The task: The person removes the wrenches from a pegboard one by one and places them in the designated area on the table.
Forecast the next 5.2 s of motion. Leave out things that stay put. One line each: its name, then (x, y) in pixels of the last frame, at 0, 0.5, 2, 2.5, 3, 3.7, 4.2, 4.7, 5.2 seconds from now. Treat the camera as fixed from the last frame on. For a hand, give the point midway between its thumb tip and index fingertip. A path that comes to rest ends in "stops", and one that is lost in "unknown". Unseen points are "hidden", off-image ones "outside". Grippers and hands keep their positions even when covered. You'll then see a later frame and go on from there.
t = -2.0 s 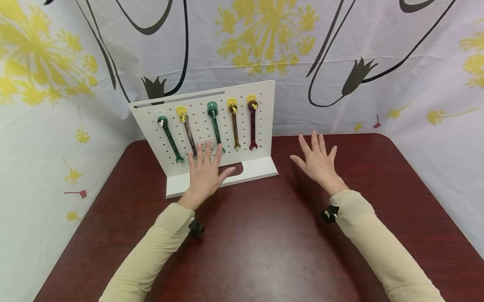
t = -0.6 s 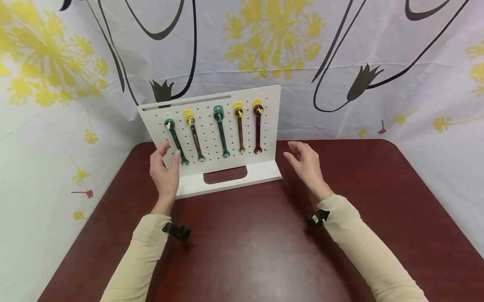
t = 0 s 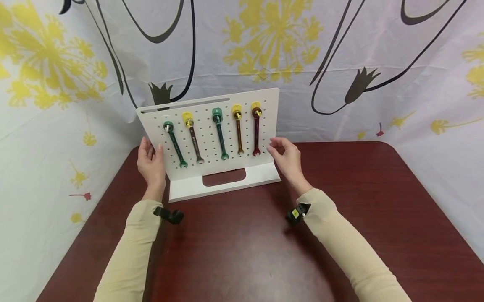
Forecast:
red wrench: (256, 132) (256, 132) (253, 132) (255, 134) (256, 137) (261, 144) (262, 146) (262, 144) (278, 142)
right hand: (274, 143) (265, 137) (258, 137) (259, 139) (260, 142) (265, 147) (267, 149) (267, 147) (283, 146)

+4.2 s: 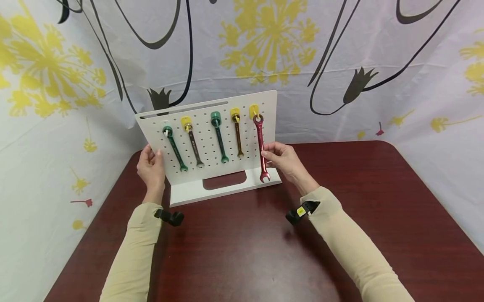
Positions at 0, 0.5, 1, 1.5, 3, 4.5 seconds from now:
red wrench: (261, 148) (261, 146) (277, 144) (293, 154) (298, 171) (297, 172)
right hand: (266, 152) (267, 150) (282, 148) (297, 158) (303, 170) (304, 172)

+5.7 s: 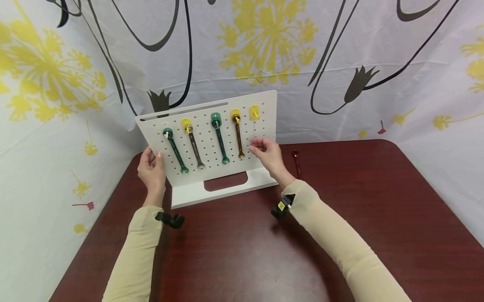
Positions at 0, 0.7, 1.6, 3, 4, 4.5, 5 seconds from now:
gold wrench: (239, 138) (237, 137) (237, 140) (244, 148) (257, 147) (288, 145) (309, 157)
right hand: (255, 144) (243, 143) (241, 144) (249, 153) (263, 151) (293, 149) (314, 160)

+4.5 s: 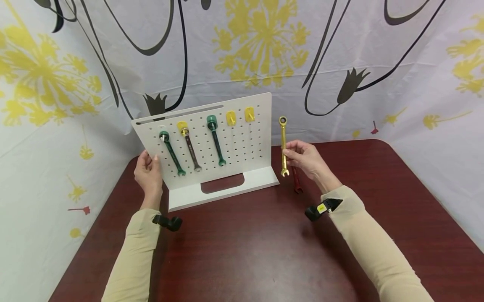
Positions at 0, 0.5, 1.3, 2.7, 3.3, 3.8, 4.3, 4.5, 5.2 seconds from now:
gold wrench: (284, 146) (304, 158) (308, 167) stops
right hand: (288, 150) (309, 160) (313, 169) (313, 172) (313, 172) (315, 164) (289, 151) (273, 149) (231, 153)

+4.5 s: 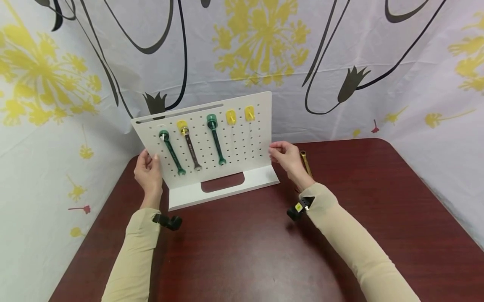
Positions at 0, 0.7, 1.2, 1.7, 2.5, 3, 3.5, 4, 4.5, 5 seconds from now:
large green wrench: (217, 143) (217, 143) (217, 143) (215, 144) (217, 147) (219, 149) (222, 152) (223, 155) (224, 152) (243, 152)
right hand: (274, 148) (232, 152) (223, 149) (221, 150) (222, 152) (226, 154) (229, 158) (229, 160) (231, 158) (249, 157)

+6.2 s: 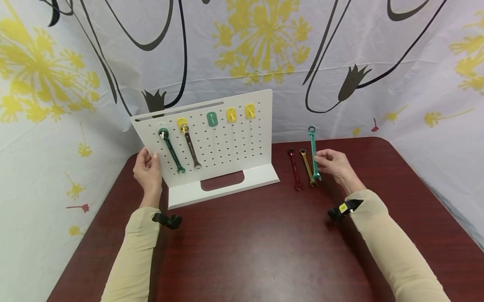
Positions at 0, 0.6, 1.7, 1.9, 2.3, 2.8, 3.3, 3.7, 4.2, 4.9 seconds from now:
large green wrench: (314, 154) (322, 162) (321, 168) stops
right hand: (319, 157) (328, 164) (327, 169) (327, 170) (327, 170) (327, 171) (328, 165) (309, 150) (264, 145) (212, 152)

